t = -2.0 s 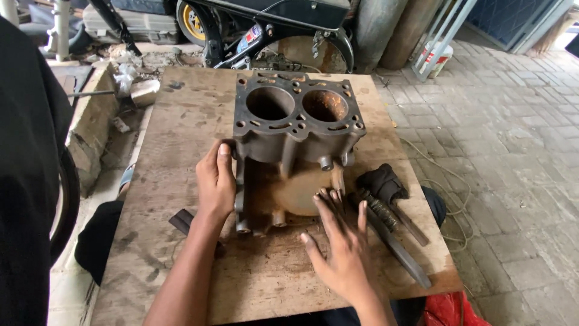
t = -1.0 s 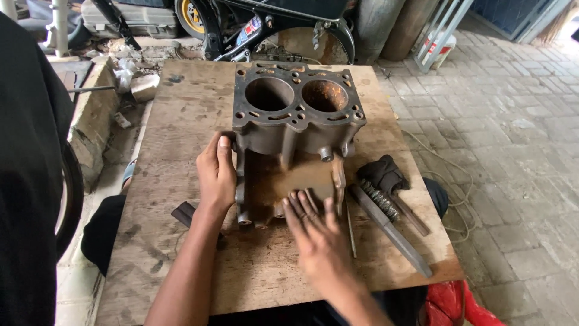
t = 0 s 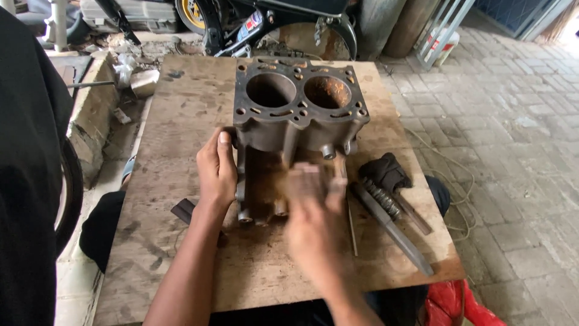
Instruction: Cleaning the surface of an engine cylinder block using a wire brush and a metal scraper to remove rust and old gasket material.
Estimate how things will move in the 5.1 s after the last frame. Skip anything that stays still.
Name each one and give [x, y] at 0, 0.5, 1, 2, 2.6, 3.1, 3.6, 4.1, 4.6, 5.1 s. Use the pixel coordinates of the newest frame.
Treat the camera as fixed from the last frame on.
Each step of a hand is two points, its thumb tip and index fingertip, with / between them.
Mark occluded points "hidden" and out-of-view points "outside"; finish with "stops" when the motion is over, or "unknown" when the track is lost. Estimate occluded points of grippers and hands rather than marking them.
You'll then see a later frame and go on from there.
folded piece of sandpaper: [308, 174] [294, 180] [332, 175] [325, 176] [314, 180] [300, 179] [321, 177] [321, 168] [316, 179] [317, 174]
left hand: [222, 134]/[235, 150] [222, 133]/[238, 146] [227, 133]/[236, 150] [223, 133]/[231, 154] [221, 136]/[229, 157] [214, 135]/[236, 145] [215, 138]/[235, 147] [215, 137]/[236, 146] [220, 135]/[232, 154] [219, 134]/[240, 135]
right hand: [304, 201]/[285, 174] [291, 215]/[275, 175] [284, 204]/[318, 167] [284, 207]/[317, 175] [282, 209]/[282, 181] [280, 222]/[290, 190] [323, 202]/[317, 183] [278, 188]/[310, 163] [278, 212]/[305, 173] [284, 206]/[305, 168]

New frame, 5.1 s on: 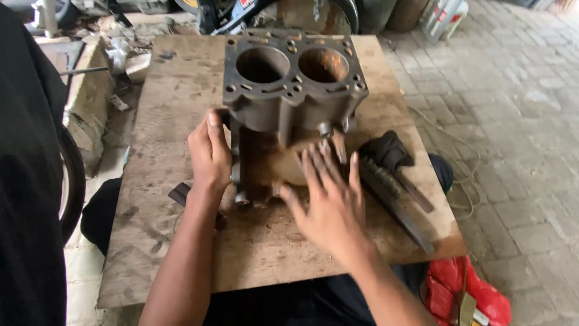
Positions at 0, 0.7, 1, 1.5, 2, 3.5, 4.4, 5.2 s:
folded piece of sandpaper: [313, 156] [309, 155] [298, 157] [317, 162] [334, 158] [298, 152] [292, 154] [291, 158]
left hand: [211, 117]/[233, 117] [212, 116]/[221, 139] [212, 117]/[223, 138] [208, 122]/[230, 131] stops
right hand: [280, 190]/[302, 151] [273, 187]/[283, 155] [266, 193]/[283, 149] [314, 175]/[304, 170] [344, 165]/[340, 166] [307, 179]/[298, 158] [303, 177]/[292, 167] [300, 179]/[295, 169]

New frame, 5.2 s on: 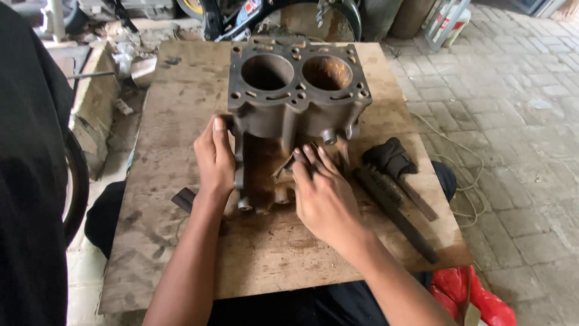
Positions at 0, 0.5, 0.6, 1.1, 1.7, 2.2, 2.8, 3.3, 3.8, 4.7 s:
folded piece of sandpaper: [292, 162] [301, 160] [323, 162] [315, 166] [295, 168] [320, 160] [294, 179] [313, 167] [311, 164] [287, 162]
right hand: [302, 183]/[296, 173] [304, 185]/[294, 173] [331, 182]/[323, 171] [319, 185]/[314, 174] [301, 188]/[292, 171] [320, 180]/[312, 163] [292, 202]/[293, 175] [330, 174]/[318, 163] [326, 179]/[314, 167] [299, 182]/[290, 161]

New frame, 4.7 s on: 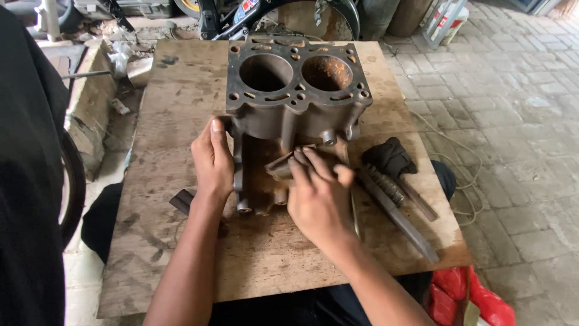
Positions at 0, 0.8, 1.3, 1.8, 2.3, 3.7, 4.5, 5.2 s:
folded piece of sandpaper: [288, 164] [290, 159] [330, 152] [319, 153] [302, 158] [328, 155] [324, 164] [335, 166]
right hand: [300, 183]/[291, 163] [304, 175]/[297, 163] [324, 169]/[326, 164] [321, 166]/[322, 162] [297, 167]/[300, 170] [324, 169]/[326, 163] [317, 183]/[320, 173] [345, 180]/[345, 176]

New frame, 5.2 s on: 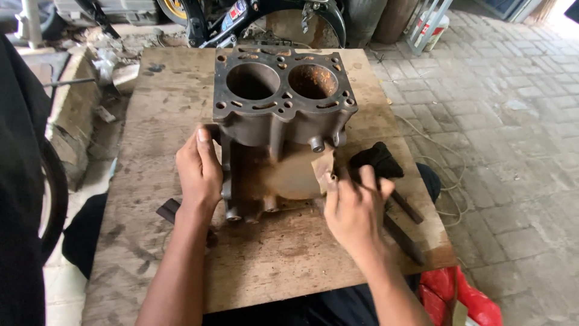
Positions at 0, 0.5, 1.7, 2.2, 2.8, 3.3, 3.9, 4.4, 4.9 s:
folded piece of sandpaper: [325, 170] [322, 170] [295, 182] [266, 198] [291, 178] [299, 166] [261, 181] [290, 168] [296, 168]
left hand: [196, 136]/[219, 143] [198, 132]/[219, 140] [199, 130]/[216, 150] [199, 130]/[211, 153] [199, 129]/[211, 153] [193, 129]/[218, 143] stops
right hand: [335, 184]/[335, 180] [321, 187]/[321, 176] [300, 201]/[288, 180] [274, 219]/[268, 198] [307, 208]/[288, 186] [316, 194]/[301, 178] [275, 202]/[250, 189] [310, 187]/[283, 173] [317, 185]/[294, 170]

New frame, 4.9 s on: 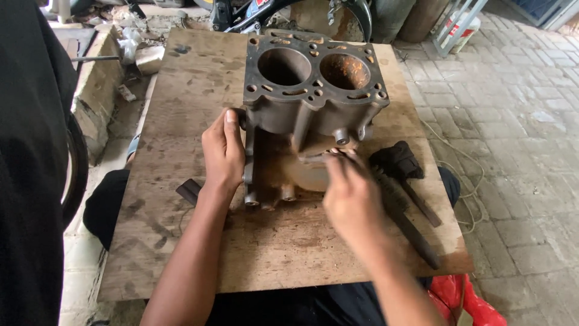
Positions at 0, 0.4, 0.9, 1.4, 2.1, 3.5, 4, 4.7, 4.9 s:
folded piece of sandpaper: [321, 158] [325, 155] [289, 171] [316, 157] [345, 176] [314, 164] [306, 159] [293, 172] [309, 155]
right hand: [341, 178]/[319, 161] [340, 166]/[320, 156] [298, 182]/[274, 174] [338, 167]/[313, 160] [349, 176]/[342, 175] [326, 177]/[313, 164] [311, 169]/[302, 161] [301, 190]/[290, 183] [312, 172]/[304, 154]

